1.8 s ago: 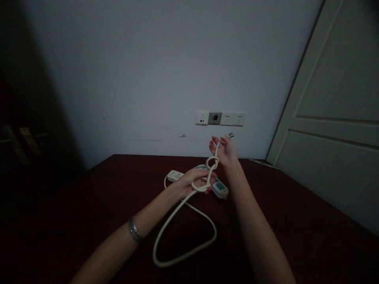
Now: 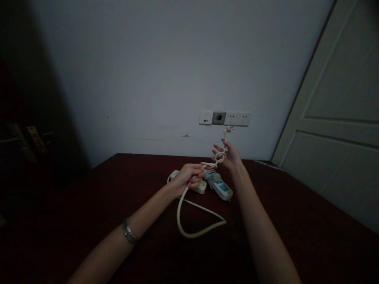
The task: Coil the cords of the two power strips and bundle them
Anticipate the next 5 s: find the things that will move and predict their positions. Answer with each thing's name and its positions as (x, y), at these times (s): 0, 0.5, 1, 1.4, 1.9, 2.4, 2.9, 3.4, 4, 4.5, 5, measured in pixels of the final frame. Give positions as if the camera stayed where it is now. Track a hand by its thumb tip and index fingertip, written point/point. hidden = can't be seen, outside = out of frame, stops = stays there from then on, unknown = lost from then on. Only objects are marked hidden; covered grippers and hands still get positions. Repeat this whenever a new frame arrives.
white power strip with cord: (190, 184) (189, 182) (187, 181) (188, 181) (189, 182) (189, 177) (188, 175) (188, 174) (186, 173) (189, 172) (187, 174)
right hand: (224, 143)/(221, 141) (217, 140)/(216, 142) (215, 144)/(215, 144) (220, 146)/(221, 147) (237, 144)/(238, 146) (260, 136)/(262, 137) (257, 131)/(267, 133) (250, 125)/(259, 126) (236, 121)/(243, 125) (232, 120)/(241, 127) (239, 123)/(250, 129)

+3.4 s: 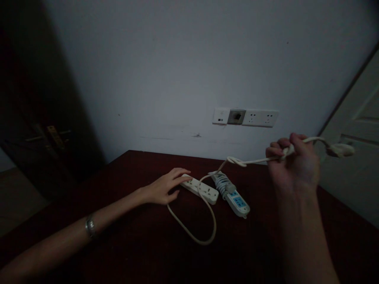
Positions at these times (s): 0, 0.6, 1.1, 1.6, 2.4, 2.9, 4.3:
white power strip with cord: (199, 189) (197, 189) (201, 189) (199, 189) (198, 189) (198, 189) (181, 190)
left hand: (180, 197)/(194, 180) (184, 218)/(207, 211) (205, 190)/(210, 170) (194, 187)/(196, 187) (177, 180)/(190, 168) (181, 162)/(186, 166) unknown
right hand: (287, 138)/(302, 140) (271, 135)/(282, 142) (268, 138)/(282, 150) (277, 140)/(293, 149) (242, 149)/(251, 149) (250, 155)/(253, 151) (186, 161)/(188, 168)

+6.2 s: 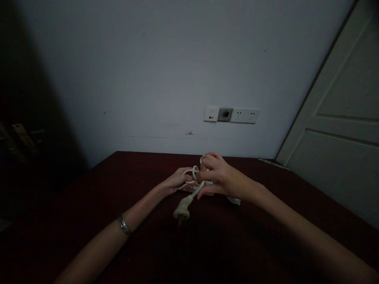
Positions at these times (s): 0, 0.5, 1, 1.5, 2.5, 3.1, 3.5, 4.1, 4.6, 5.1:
right hand: (198, 196)/(197, 185) (207, 206)/(209, 209) (216, 182)/(210, 179) (202, 178)/(198, 176) (198, 162)/(195, 162) (213, 156)/(205, 155) (205, 161)/(201, 158) (201, 169)/(196, 169) (199, 166)/(197, 166) (198, 167)/(196, 165)

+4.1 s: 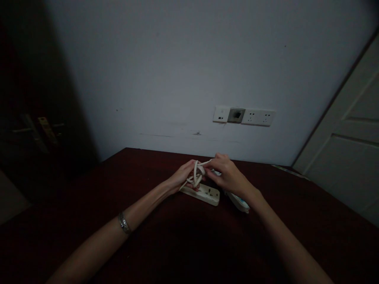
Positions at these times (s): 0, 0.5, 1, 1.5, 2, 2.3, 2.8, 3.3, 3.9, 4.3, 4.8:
left hand: (198, 163)/(202, 167) (195, 162)/(203, 162) (195, 161)/(203, 162) (198, 164)/(204, 164) (200, 171)/(206, 163) (200, 173)/(207, 166) (200, 169)/(204, 168) (206, 173)/(207, 175) (204, 173)/(198, 164) (209, 174)/(205, 165) (203, 178)/(206, 170)
right hand: (207, 170)/(202, 169) (206, 167)/(203, 166) (204, 168)/(202, 166) (199, 173)/(202, 166) (206, 172)/(204, 169) (208, 173)/(201, 161) (205, 175)/(199, 169) (199, 167)/(197, 168) (228, 146)/(222, 150) (220, 150)/(214, 151) (218, 151)/(214, 152)

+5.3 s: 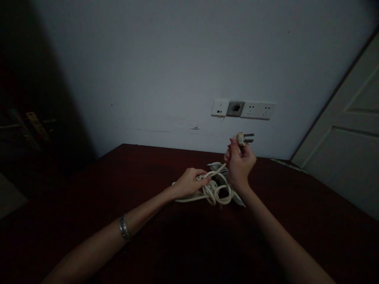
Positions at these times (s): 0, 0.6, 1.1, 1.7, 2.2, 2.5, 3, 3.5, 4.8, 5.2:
left hand: (209, 179)/(211, 180) (199, 164)/(203, 158) (197, 162)/(190, 166) (197, 161)/(194, 172) (196, 158)/(198, 164) (196, 158)/(199, 162) (199, 168)/(207, 159) (208, 176)/(211, 165) (216, 195)/(221, 194) (206, 192)/(207, 198)
right hand: (233, 140)/(230, 142) (207, 149)/(201, 153) (206, 150)/(199, 150) (213, 147)/(203, 152) (215, 150)/(206, 152) (215, 150)/(209, 152) (225, 145)/(213, 157) (220, 135)/(221, 149) (259, 142)/(260, 149) (266, 140)/(267, 148)

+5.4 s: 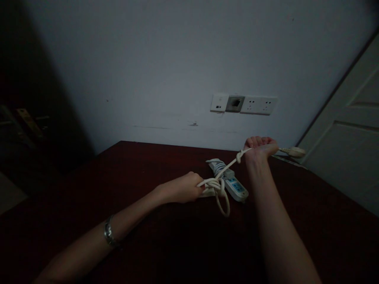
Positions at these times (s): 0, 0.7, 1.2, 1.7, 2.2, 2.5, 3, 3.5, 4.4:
white power strip with cord: (203, 192) (196, 192) (197, 191) (194, 198) (193, 138) (179, 132) (213, 203) (233, 183) (205, 170)
left hand: (205, 190)/(200, 198) (196, 192)/(204, 185) (175, 211)/(187, 180) (178, 204)/(186, 180) (161, 164)/(173, 141) (169, 143)/(170, 131) (195, 202)/(219, 186) (188, 200)/(205, 172) (196, 183)/(192, 165)
right hand: (266, 137)/(265, 146) (281, 134)/(281, 143) (291, 126)/(289, 139) (295, 103)/(294, 120) (276, 131)/(274, 145) (253, 166)/(254, 188) (292, 98)/(303, 128) unknown

